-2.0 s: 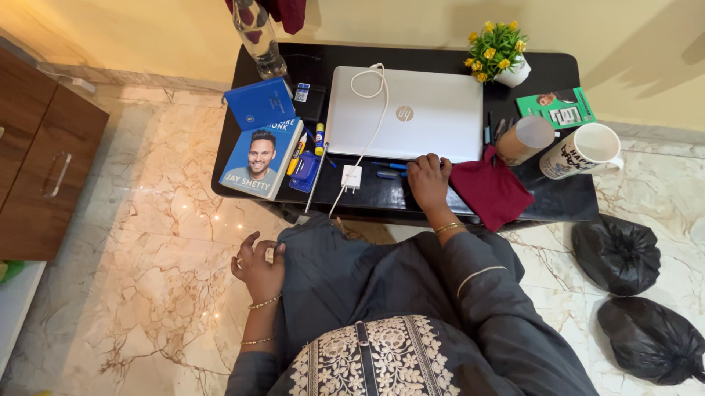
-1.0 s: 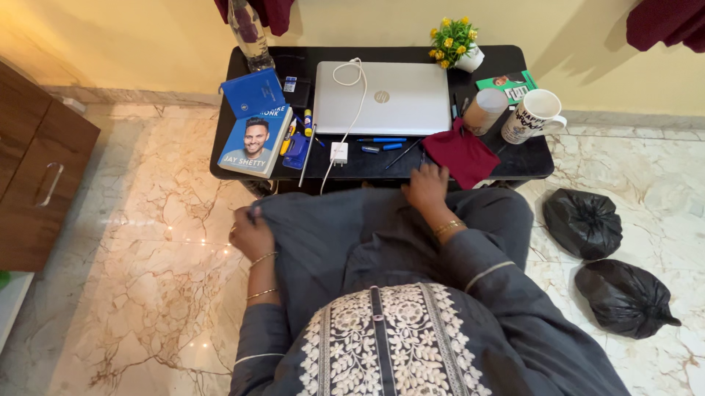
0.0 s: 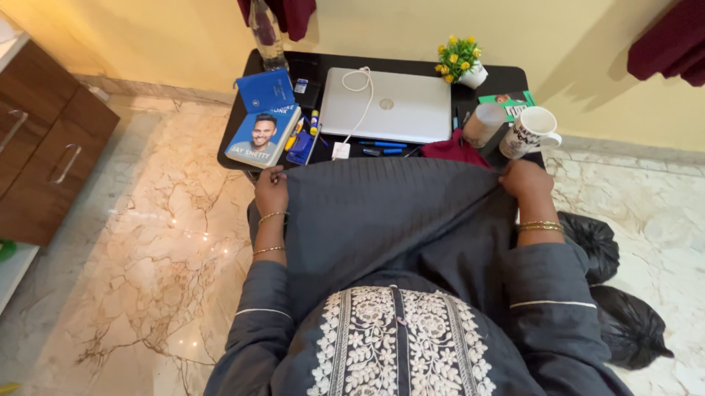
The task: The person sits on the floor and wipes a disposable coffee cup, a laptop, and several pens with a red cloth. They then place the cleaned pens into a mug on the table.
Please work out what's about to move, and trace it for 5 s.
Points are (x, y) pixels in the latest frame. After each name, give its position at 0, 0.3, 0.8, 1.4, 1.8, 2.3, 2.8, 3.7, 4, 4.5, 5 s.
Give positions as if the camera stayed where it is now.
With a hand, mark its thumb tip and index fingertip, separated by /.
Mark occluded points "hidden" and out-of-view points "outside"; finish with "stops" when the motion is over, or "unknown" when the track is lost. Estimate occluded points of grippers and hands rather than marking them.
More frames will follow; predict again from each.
red cloth: (452, 152) (452, 152) (452, 152) (452, 152) (452, 152) (452, 152) (452, 152) (450, 161) (449, 159) (488, 136) (468, 157)
left hand: (282, 176)/(280, 167) (308, 193)/(295, 191) (324, 200)/(316, 193) (215, 155)/(203, 149) (220, 163)/(210, 159) (371, 165)/(363, 160) (394, 185)/(392, 183) (391, 201)/(387, 199) (390, 189)/(389, 180) (380, 172)/(377, 156) (375, 171)/(375, 157)
right hand: (501, 181)/(506, 174) (489, 189)/(493, 181) (489, 170)/(492, 166) (457, 187)/(461, 183) (452, 195)/(460, 191) (480, 207)/(491, 208) (572, 195)/(588, 202) (467, 170)/(482, 163) (461, 158)/(467, 154) (497, 131)/(501, 124) (474, 141)/(484, 135)

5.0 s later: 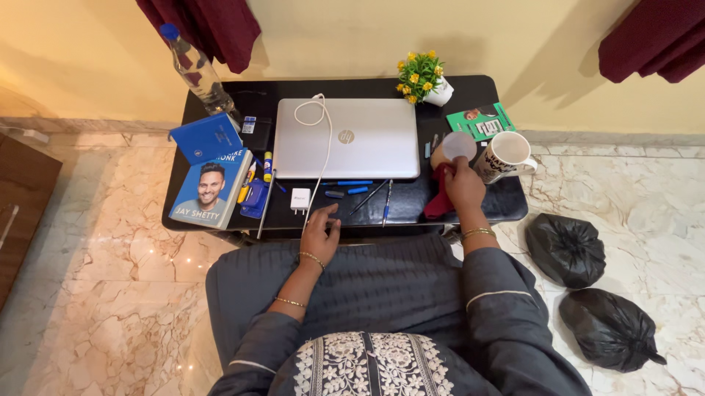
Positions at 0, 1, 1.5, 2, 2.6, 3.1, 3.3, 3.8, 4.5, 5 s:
red cloth: (439, 194) (391, 269) (389, 220) (358, 190) (380, 206) (374, 185) (365, 187) (375, 218) (386, 239) (361, 201)
disposable paper coffee cup: (454, 151) (348, 213) (342, 199) (330, 193) (368, 201) (358, 191) (346, 198) (360, 219) (358, 220) (345, 206)
left hand: (338, 221)/(336, 206) (357, 239)/(336, 207) (333, 213)/(318, 204) (330, 210)/(323, 200) (369, 224)/(356, 217) (376, 219)/(366, 207) (373, 222)/(367, 208) (375, 252)/(359, 234) (355, 215)/(349, 208) (333, 192)/(344, 194)
right hand: (446, 169)/(456, 161) (364, 238)/(362, 228) (410, 187)/(413, 180) (366, 232)/(353, 224) (370, 232)/(383, 171) (366, 219)/(378, 172) (356, 225)/(356, 196) (362, 249)/(356, 192) (379, 205)/(362, 217) (348, 224)/(371, 182)

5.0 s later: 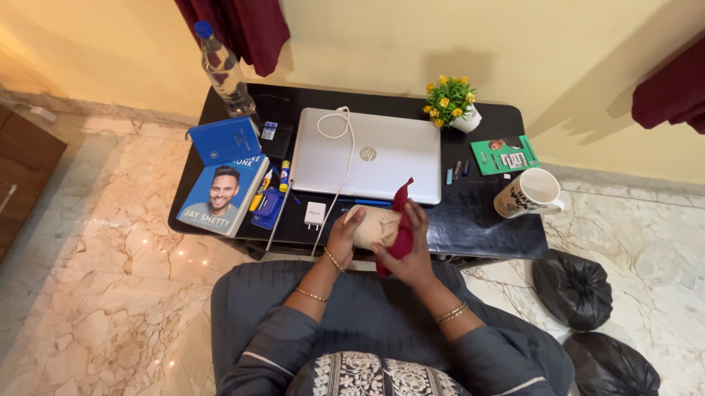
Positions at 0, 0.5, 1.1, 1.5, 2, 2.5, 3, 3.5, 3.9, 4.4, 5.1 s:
red cloth: (400, 229) (397, 224) (397, 214) (441, 202) (421, 207) (411, 204) (418, 224) (431, 242) (466, 239) (509, 235) (469, 221)
disposable paper coffee cup: (374, 228) (370, 222) (361, 214) (372, 220) (375, 228) (383, 234) (389, 241) (386, 247) (420, 234) (491, 215) (496, 216)
left hand: (362, 211)/(371, 213) (361, 214)/(375, 209) (332, 203)/(355, 196) (339, 203)/(364, 201) (342, 203)/(366, 206) (362, 211)/(371, 214) (378, 229)/(385, 233) (361, 214)/(384, 198) (377, 218)/(380, 210) stops
right hand: (378, 248)/(409, 208) (392, 238)/(402, 201) (392, 234)/(393, 211) (449, 202)/(444, 200) (418, 226)/(413, 217) (394, 246)/(400, 208) (391, 239)/(399, 209) (417, 218)/(397, 223) (441, 238)/(440, 223) (491, 217)/(509, 218) (455, 225)/(458, 218)

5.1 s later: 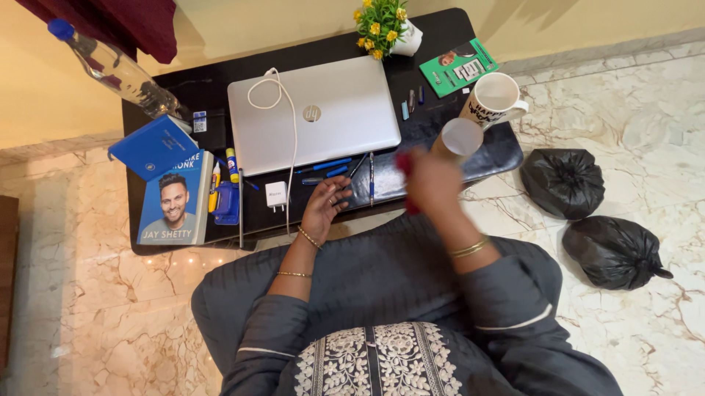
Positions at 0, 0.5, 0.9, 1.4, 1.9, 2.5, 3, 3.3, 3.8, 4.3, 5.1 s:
red cloth: (408, 178) (415, 174) (420, 176) (426, 169) stops
clear pen with blue grip: (371, 180) (371, 180) (371, 180) (371, 180) (371, 180) (364, 171) (363, 167) (359, 161) (377, 138) (378, 154) (351, 144)
left hand: (332, 186)/(340, 179) (327, 187)/(332, 182) (337, 203)/(329, 196) (338, 216)/(333, 208) (337, 217)/(334, 210) (339, 216)/(336, 210) (339, 217)/(338, 212) (342, 218)/(339, 211) (351, 227)/(346, 217) (335, 204)/(333, 196) (308, 190)/(305, 176)
right hand: (416, 171)/(418, 162) (394, 181)/(404, 144) (403, 170)/(404, 143) (385, 173)/(379, 153) (378, 187)/(368, 187) (367, 177)/(363, 170) (367, 162)/(360, 157) (362, 158)/(356, 151) (376, 139)/(367, 133) (373, 156)/(378, 147) (353, 158)/(355, 146)

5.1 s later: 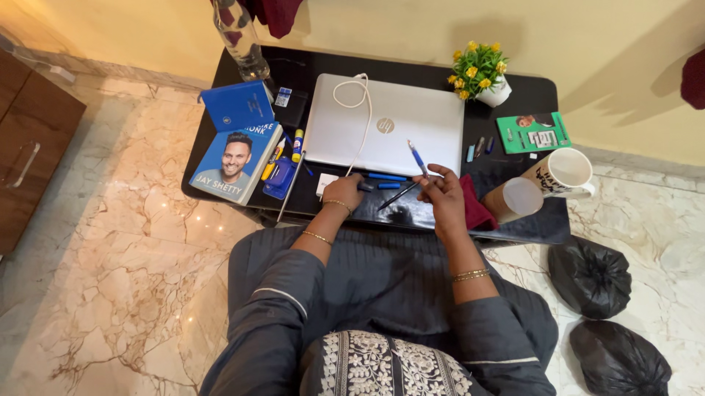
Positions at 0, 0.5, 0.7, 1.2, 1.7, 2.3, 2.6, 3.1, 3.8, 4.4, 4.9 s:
red cloth: (475, 205) (475, 205) (475, 205) (475, 205) (475, 205) (475, 205) (475, 205) (475, 205) (456, 200) (454, 216) (404, 192)
clear pen with blue grip: (422, 166) (429, 161) (435, 168) (420, 181) (414, 181) (404, 188) (402, 191) (403, 192) (377, 179) (367, 186) (398, 185)
blue pen cap: (366, 187) (365, 178) (370, 167) (371, 170) (373, 174) (380, 182) (380, 184) (385, 186) (358, 162) (372, 161) (404, 178)
left hand: (361, 193)/(361, 181) (366, 185)/(361, 175) (369, 175)/(365, 166) (368, 175)/(370, 164) (370, 183)/(372, 171) (378, 194)/(381, 180) (378, 192)/(381, 179) (385, 193)/(387, 178) (372, 172)/(377, 162) (371, 171)/(385, 174) (396, 187)/(400, 189)
right hand: (424, 179)/(428, 169) (440, 174)/(439, 165) (450, 182)/(454, 171) (434, 190)/(437, 178) (432, 191)/(434, 180) (418, 199)/(422, 187) (413, 200)/(418, 190) (418, 197)/(421, 196) (436, 204)/(457, 191) (437, 211)/(450, 204) (421, 186)/(420, 184)

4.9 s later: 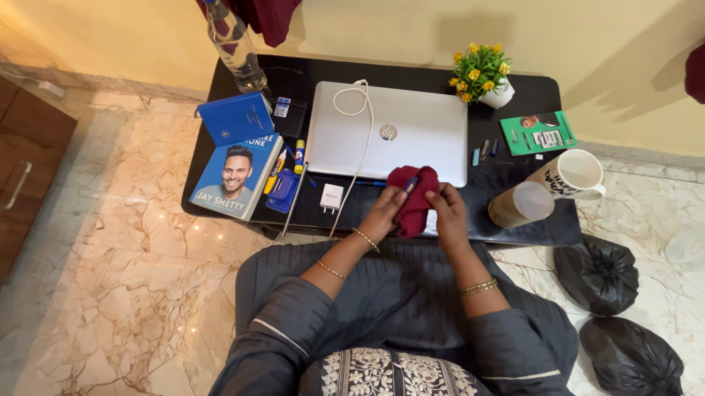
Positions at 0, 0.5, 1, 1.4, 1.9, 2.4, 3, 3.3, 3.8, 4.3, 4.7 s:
red cloth: (413, 199) (451, 172) (421, 191) (437, 181) (438, 187) (443, 194) (439, 196) (435, 195) stops
clear pen with blue grip: (405, 191) (429, 204) (454, 168) (479, 158) (478, 160) (482, 162) (476, 163) (468, 164) stops
blue pen cap: (411, 184) (434, 174) (460, 163) (486, 153) (485, 154) (489, 157) (482, 159) (474, 160) stops
silver-grey pencil: (295, 200) (295, 200) (295, 200) (295, 200) (297, 196) (327, 171) (349, 157) (350, 152) (344, 154) (348, 157) (351, 157)
left hand: (403, 194)/(407, 195) (413, 209)/(418, 220) (417, 214)/(420, 213) (304, 192)/(285, 196) (299, 229)/(284, 231) (324, 194)/(317, 197) (326, 176)/(318, 177) (327, 173)/(321, 175) (327, 172)/(319, 175) (334, 177)/(322, 177) (336, 173)/(321, 180)
right hand: (429, 192)/(428, 190) (474, 175)/(472, 167) (440, 181)/(436, 172) (461, 166)/(455, 157) (461, 168)/(455, 160) (464, 173)/(457, 166) (456, 175)/(452, 170) (452, 176)/(448, 170) stops

